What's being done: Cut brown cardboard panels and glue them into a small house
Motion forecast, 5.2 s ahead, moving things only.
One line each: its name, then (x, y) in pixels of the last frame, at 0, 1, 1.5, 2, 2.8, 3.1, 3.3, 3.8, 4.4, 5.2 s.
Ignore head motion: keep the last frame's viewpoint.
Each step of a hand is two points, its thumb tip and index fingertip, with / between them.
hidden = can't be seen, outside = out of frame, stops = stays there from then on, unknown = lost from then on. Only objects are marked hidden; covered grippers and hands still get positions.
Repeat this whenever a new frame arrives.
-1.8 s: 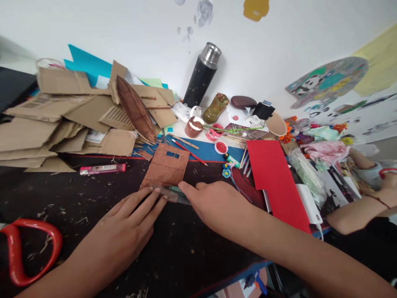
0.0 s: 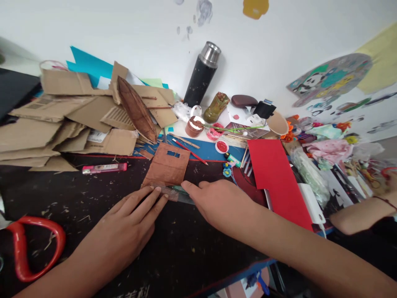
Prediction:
right hand: (202, 199)/(186, 186) (193, 200)/(179, 183) (198, 197)/(185, 186) (196, 197)/(181, 184) (197, 195)/(188, 187) (195, 195)/(188, 188) (198, 196)/(187, 187) (201, 199)/(187, 189) (194, 198)/(183, 187) (200, 197)/(190, 190)

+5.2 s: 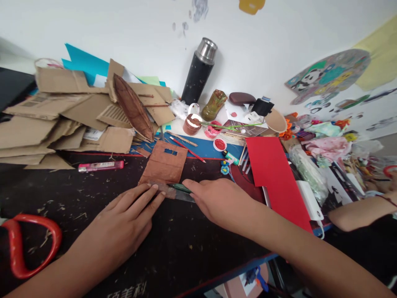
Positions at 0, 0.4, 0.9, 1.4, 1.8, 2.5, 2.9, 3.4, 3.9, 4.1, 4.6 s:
green utility knife: (181, 188) (181, 187) (181, 187) (178, 187) (180, 187) (183, 188) (180, 188) (179, 187) (171, 186) stops
right hand: (197, 195)/(188, 188) (199, 194)/(187, 186) (199, 196)/(188, 187) (197, 197)/(183, 186) (194, 194)/(186, 186) (198, 195)/(188, 187) (197, 195)/(187, 187) (197, 193)/(184, 185) (189, 192)/(176, 181) stops

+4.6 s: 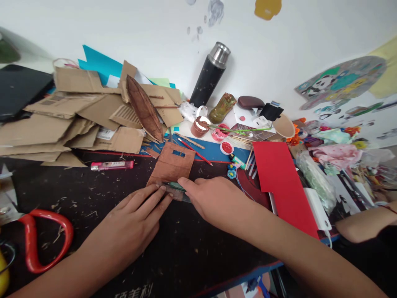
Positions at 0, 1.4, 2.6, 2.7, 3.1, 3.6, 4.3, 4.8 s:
green utility knife: (177, 186) (173, 187) (185, 190) (185, 190) (188, 188) (178, 187) (173, 186) (178, 187)
right hand: (195, 194)/(183, 183) (191, 195)/(178, 179) (207, 202)/(189, 185) (207, 201)/(189, 184) (206, 197)/(191, 182) (196, 195)/(183, 184) (191, 196)/(180, 181) (196, 198)/(183, 180)

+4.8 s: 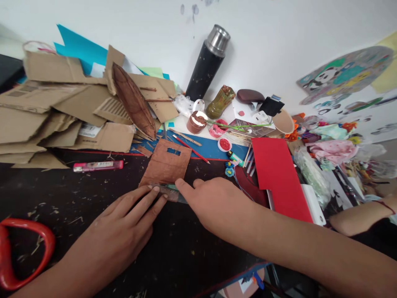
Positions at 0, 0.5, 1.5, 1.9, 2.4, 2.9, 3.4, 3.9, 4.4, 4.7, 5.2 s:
green utility knife: (173, 188) (174, 189) (185, 188) (186, 191) (184, 190) (178, 189) (178, 190) (175, 187) (169, 186) stops
right hand: (193, 199)/(178, 180) (197, 201)/(180, 183) (204, 196)/(189, 184) (204, 198)/(192, 189) (206, 201)/(192, 191) (199, 199)/(185, 186) (200, 200)/(184, 186) (196, 198)/(181, 185) (190, 194)/(178, 185) stops

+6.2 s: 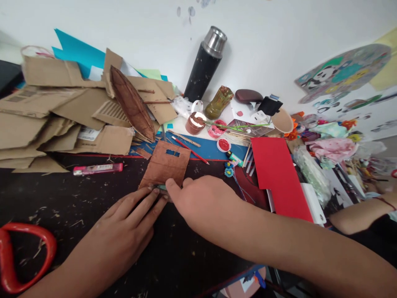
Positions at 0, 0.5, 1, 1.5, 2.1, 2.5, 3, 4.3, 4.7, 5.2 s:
brown cardboard panel with window: (166, 166) (166, 167) (166, 167) (166, 168) (166, 169) (165, 171) (166, 173) (153, 192) (156, 188) (150, 193)
clear plastic ruler: (167, 195) (169, 196) (171, 196) (175, 197) (173, 197) (169, 198) (168, 198) (154, 194) (157, 188) (161, 191)
green utility knife: (163, 188) (168, 188) (172, 189) (185, 192) (191, 193) (185, 179) (186, 181) (176, 175) (179, 193) (186, 194)
left hand: (150, 222)/(168, 200) (150, 224)/(165, 200) (150, 223)/(166, 200) (152, 223)/(169, 199) (151, 218)/(167, 199) (143, 203)/(154, 182) (147, 209)/(153, 189) (154, 230)/(173, 218) (156, 218)/(160, 211) (149, 221)/(151, 223)
right hand: (181, 199)/(170, 181) (188, 198)/(175, 183) (195, 199)/(179, 183) (203, 201)/(191, 191) (194, 199)/(183, 185) (182, 189)/(183, 180) (184, 190)/(184, 183) (171, 185)/(169, 169) (176, 211)/(181, 197) (186, 206)/(188, 196)

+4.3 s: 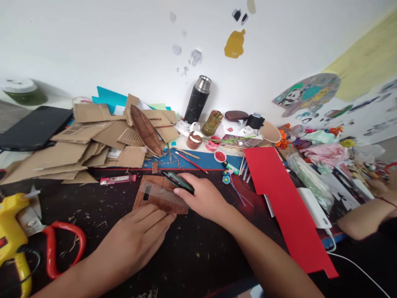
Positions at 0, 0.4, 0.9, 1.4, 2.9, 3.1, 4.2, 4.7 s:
brown cardboard panel with window: (161, 195) (163, 194) (159, 198) (151, 195) (154, 193) (153, 193) (155, 207) (156, 208)
clear plastic ruler: (163, 195) (164, 193) (167, 197) (179, 184) (182, 180) stops
green utility knife: (179, 182) (183, 199) (189, 200) (197, 189) (199, 189) (197, 194) (180, 195) (177, 192)
left hand: (163, 226)/(178, 218) (164, 218)/(167, 214) (158, 221)/(160, 225) (146, 215)/(159, 207) (155, 210)/(158, 183) (153, 210)/(157, 178) (156, 212)/(156, 192) (158, 213)/(158, 196)
right hand: (176, 190)/(174, 178) (180, 215)/(185, 202) (189, 211)/(191, 202) (197, 200)/(199, 192) (200, 197)/(197, 188) (195, 203)/(193, 197) (183, 204)/(174, 189) (181, 201)/(173, 189)

